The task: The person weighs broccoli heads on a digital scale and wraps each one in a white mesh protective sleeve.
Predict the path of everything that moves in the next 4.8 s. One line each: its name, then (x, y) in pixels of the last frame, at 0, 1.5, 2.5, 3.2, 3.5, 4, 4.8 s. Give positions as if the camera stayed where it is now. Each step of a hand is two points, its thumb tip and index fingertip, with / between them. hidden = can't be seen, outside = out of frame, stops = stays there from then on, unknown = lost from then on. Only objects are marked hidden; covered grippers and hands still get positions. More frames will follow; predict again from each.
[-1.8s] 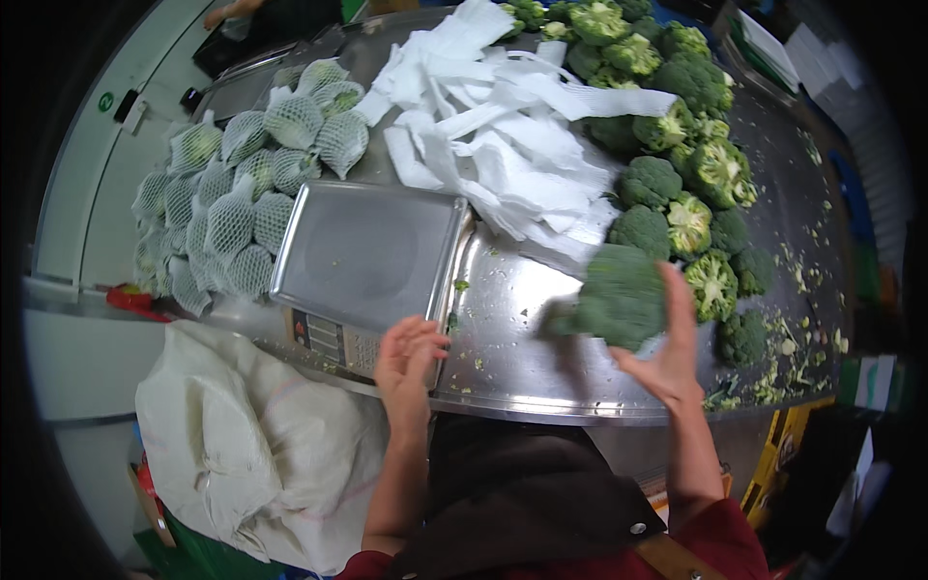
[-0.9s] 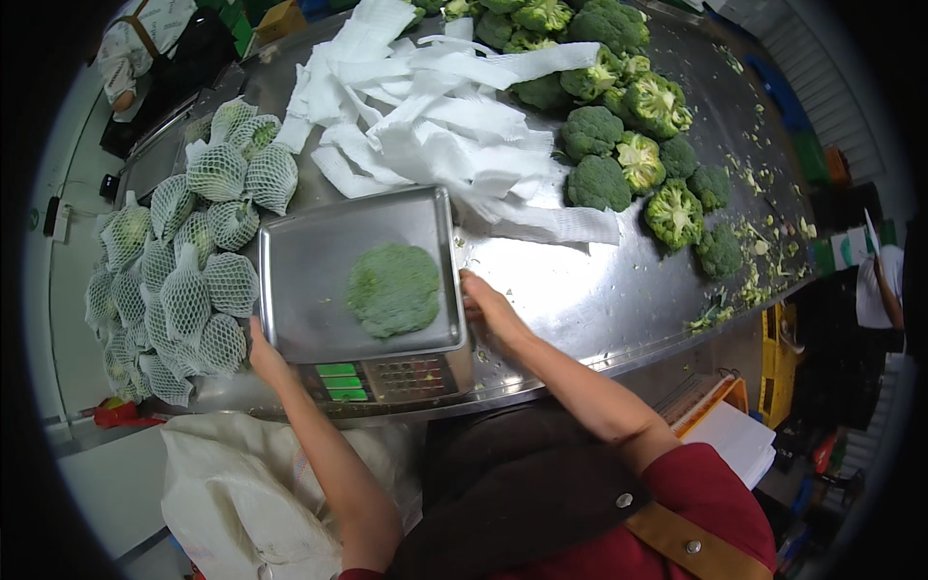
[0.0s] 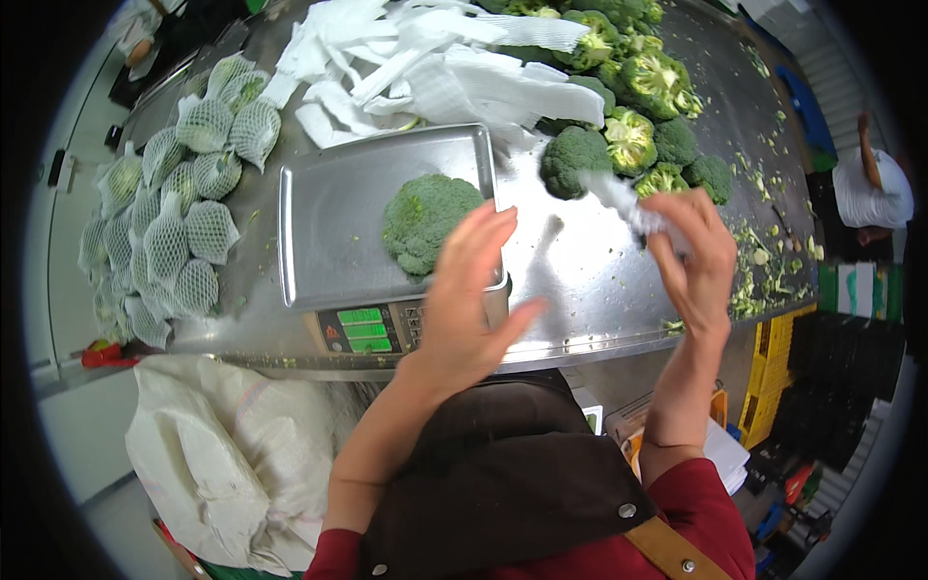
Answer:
broccoli head: (428, 225) (428, 225) (167, 234) (168, 243) stops
broccoli head: (710, 251) (710, 251) (710, 251) (711, 264) (496, 239) (381, 213) (381, 213)
white mesh sleeve: (624, 203) (463, 247) (168, 234) (168, 243) stops
white mesh sleeve: hidden hidden hidden (540, 123) (540, 123) (522, 96) (492, 339)
left hand: (531, 299)/(523, 224) (398, 233)/(391, 211) (158, 255)/(170, 231) (219, 205)/(226, 187) (328, 229)/(326, 202) (380, 271)/(368, 232) (501, 245)/(525, 243)
right hand: (654, 225)/(649, 198) (504, 224)/(511, 194) (399, 263)/(390, 263) (702, 272)/(735, 265) (509, 298)/(523, 203) (564, 144)/(576, 140) (571, 232)/(561, 212)

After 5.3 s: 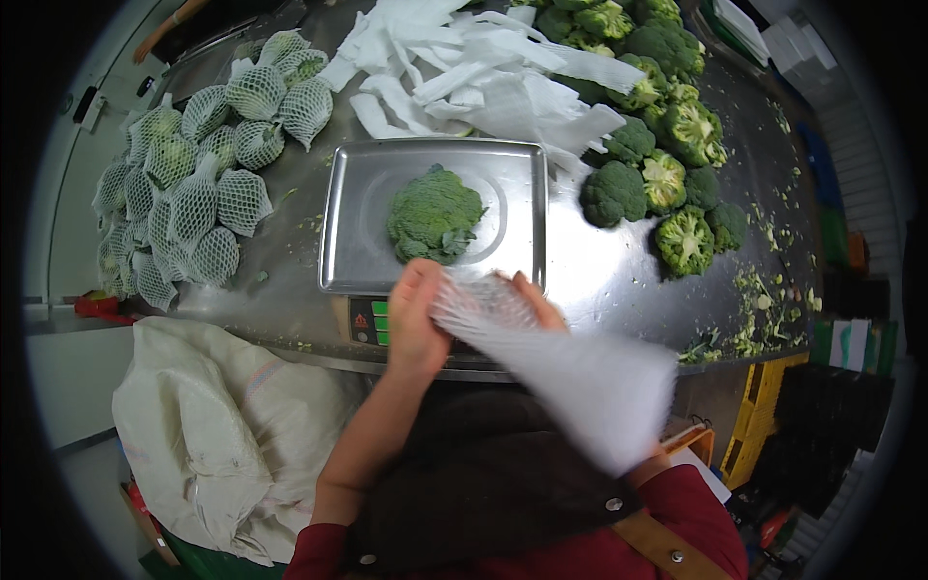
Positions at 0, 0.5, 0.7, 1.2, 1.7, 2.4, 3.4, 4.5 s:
broccoli head: (434, 216) (434, 216) (434, 216) (397, 313) (278, 177) (299, 166) stops
broccoli head: (613, 193) (613, 193) (613, 193) (613, 193) (613, 193) (550, 200) (456, 218) (456, 218)
white mesh sleeve: (558, 362) (449, 284) (439, 231) (388, 317) (277, 178) (299, 166) stops
white mesh sleeve: hidden hidden hidden hidden hidden hidden (497, 316) (490, 349)
left hand: (431, 267)/(439, 276) (383, 273)/(384, 262) (381, 222)/(392, 220) (356, 280)/(397, 266) (238, 201)/(257, 197) (443, 258)/(413, 182) (514, 287)/(514, 267) (449, 334)/(450, 324)
right hand: (525, 273)/(488, 279) (498, 269)/(482, 241) (486, 204)/(483, 191) (464, 252)/(430, 263) (603, 204)/(646, 182) (545, 243)/(588, 189) (556, 252)/(589, 186) (519, 301)/(496, 294)

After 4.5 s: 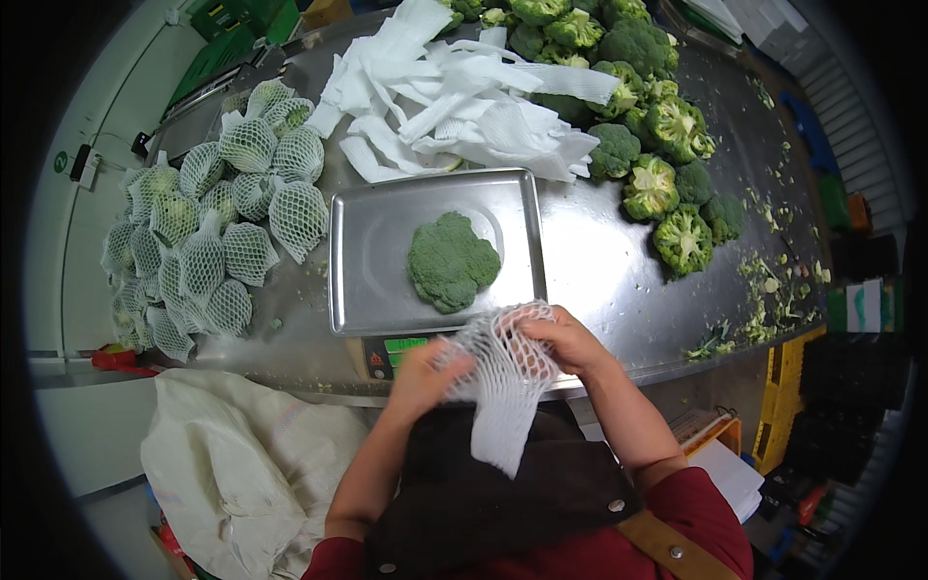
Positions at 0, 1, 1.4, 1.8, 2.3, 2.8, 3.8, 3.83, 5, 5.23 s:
broccoli head: (452, 261) (319, 304) (225, 185) (246, 200) stops
broccoli head: (650, 188) (650, 188) (650, 188) (652, 174) (620, 222) (421, 242) (417, 250) (417, 250) (398, 334) (382, 389)
white mesh sleeve: (502, 374) (314, 304) (226, 184) (246, 200) stops
white mesh sleeve: hidden hidden hidden hidden hidden (521, 128) (548, 389) (542, 391) (391, 373) (380, 369)
left hand: (461, 363)/(461, 353) (283, 298)/(308, 267) (215, 186)/(189, 191) (249, 166)/(225, 150) (284, 200)/(257, 173) (432, 269)/(391, 212) (541, 310)/(538, 274) (538, 312)/(537, 282) (342, 306)/(395, 290) (361, 345)/(399, 333)
right hand: (523, 326)/(501, 321) (406, 341)/(398, 337) (555, 257)/(550, 251) (636, 192)/(658, 174) (647, 227)/(641, 212) (526, 133)/(535, 113) (543, 287)/(542, 270) (549, 283)/(548, 269) (434, 364)/(417, 360) (430, 297)/(397, 320)

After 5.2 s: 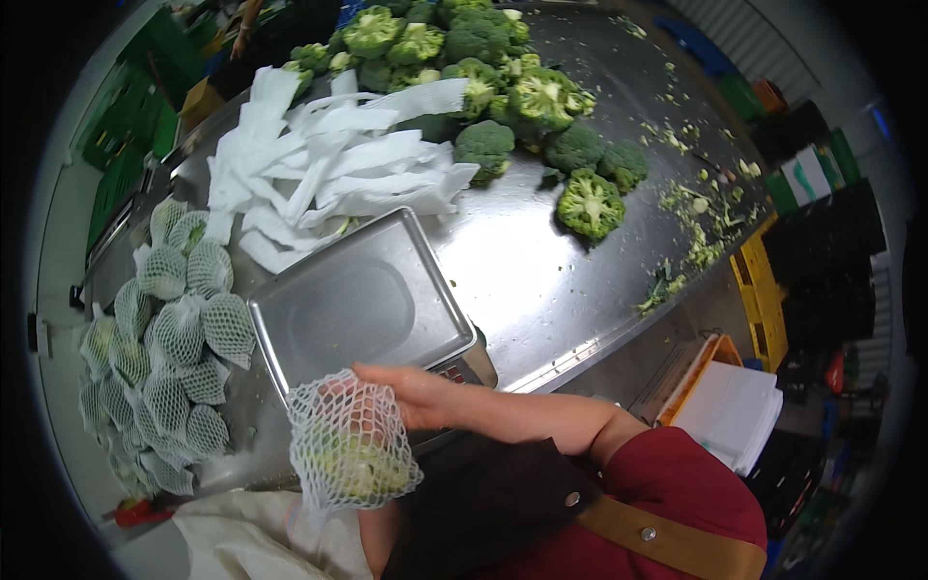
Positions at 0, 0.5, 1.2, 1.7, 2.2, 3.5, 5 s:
broccoli head: (355, 461) (245, 411) (238, 394) stops
broccoli head: (590, 204) (582, 200) (338, 308) (324, 307) (324, 307) (319, 332) (187, 382)
white mesh sleeve: (349, 442) (245, 411) (238, 394) stops
white mesh sleeve: hidden hidden (393, 198) (358, 261) (426, 374) (350, 378) (187, 383)
left hand: (324, 427)/(353, 403) (220, 433)/(228, 424) (358, 342)/(297, 287) (375, 331)/(367, 297) (394, 351)/(440, 328) (270, 352)/(287, 319) (189, 398)/(186, 423)
right hand: (351, 371)/(333, 401) (570, 216)/(590, 176) (444, 229)/(440, 200) (441, 318)/(432, 298) (435, 283)/(429, 269) (371, 325)/(362, 322) (621, 182)/(639, 143)

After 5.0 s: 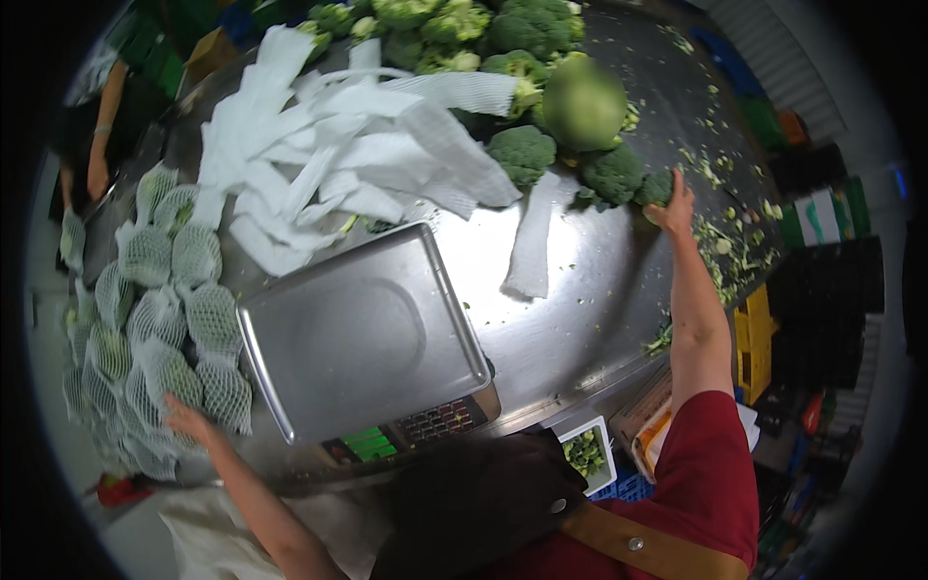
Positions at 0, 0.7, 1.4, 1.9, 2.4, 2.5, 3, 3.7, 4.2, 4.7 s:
broccoli head: (655, 188) (372, 348) (377, 331) (377, 331) (377, 331) (377, 331) (377, 331) (177, 414) (113, 347) (113, 347)
broccoli head: (612, 174) (612, 174) (612, 174) (612, 174) (612, 174) (612, 174) (612, 174) (612, 174) (580, 197) (363, 343)
white mesh sleeve: (532, 239) (532, 239) (445, 378) (588, 389) (459, 466) (445, 461) (374, 344) (177, 416) (113, 347) (113, 347)
left hand: (173, 397)/(171, 419) (376, 385)/(340, 342) (461, 370)/(466, 354) (470, 382)/(475, 345) (357, 394)/(382, 394) (393, 414)/(420, 403) (315, 353)/(331, 334) (187, 413)/(190, 388) (125, 391)/(125, 376) (374, 384)/(343, 336)
right hand: (650, 208)/(676, 171) (413, 363)/(368, 309) (500, 483)/(483, 463) (505, 345)/(487, 333) (458, 442)/(439, 429) (463, 415)/(439, 417) (419, 325)/(408, 296) (405, 389)/(400, 377) (569, 211)/(604, 182) (394, 338)/(370, 275)

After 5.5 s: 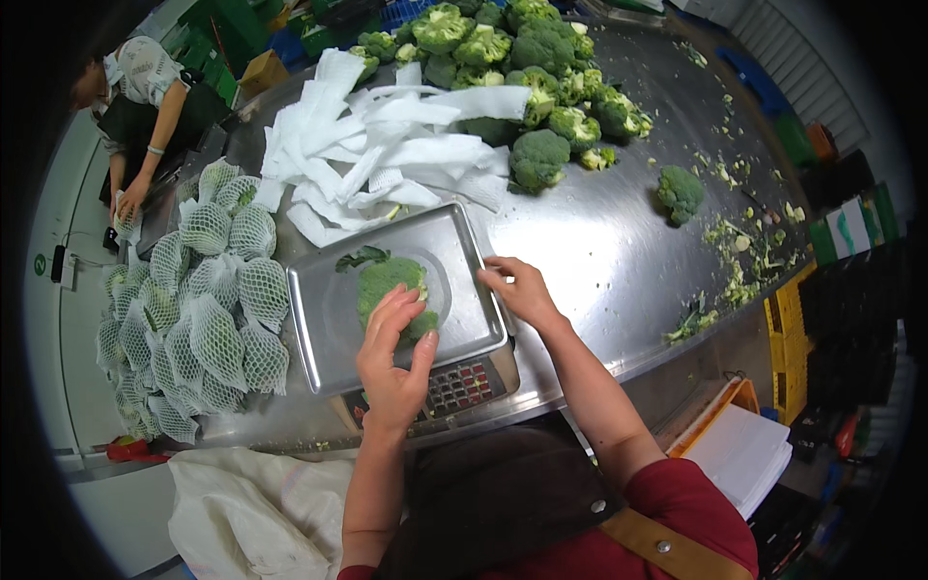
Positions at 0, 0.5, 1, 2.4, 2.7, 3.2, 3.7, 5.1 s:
broccoli head: (393, 294) (393, 294) (393, 294) (393, 294) (385, 331) (363, 379) (175, 274) (181, 245)
broccoli head: (538, 159) (538, 159) (538, 159) (538, 159) (538, 159) (538, 159) (538, 159) (481, 151)
white mesh sleeve: hidden hidden (492, 323) (436, 356) (394, 357) (361, 382) (175, 273) (181, 245)
left hand: (423, 333)/(419, 304) (468, 343)/(467, 314) (491, 322)/(475, 291) (379, 357)/(380, 345) (320, 326)/(352, 309) (331, 365)/(353, 342) (159, 297)/(160, 304) (405, 271)/(399, 245)
right hand: (484, 274)/(493, 261) (501, 296)/(497, 288) (520, 337)/(532, 322) (468, 322)/(452, 298) (439, 314)/(425, 303) (433, 361)/(411, 372) (526, 203)/(543, 174) (495, 201)/(517, 157)

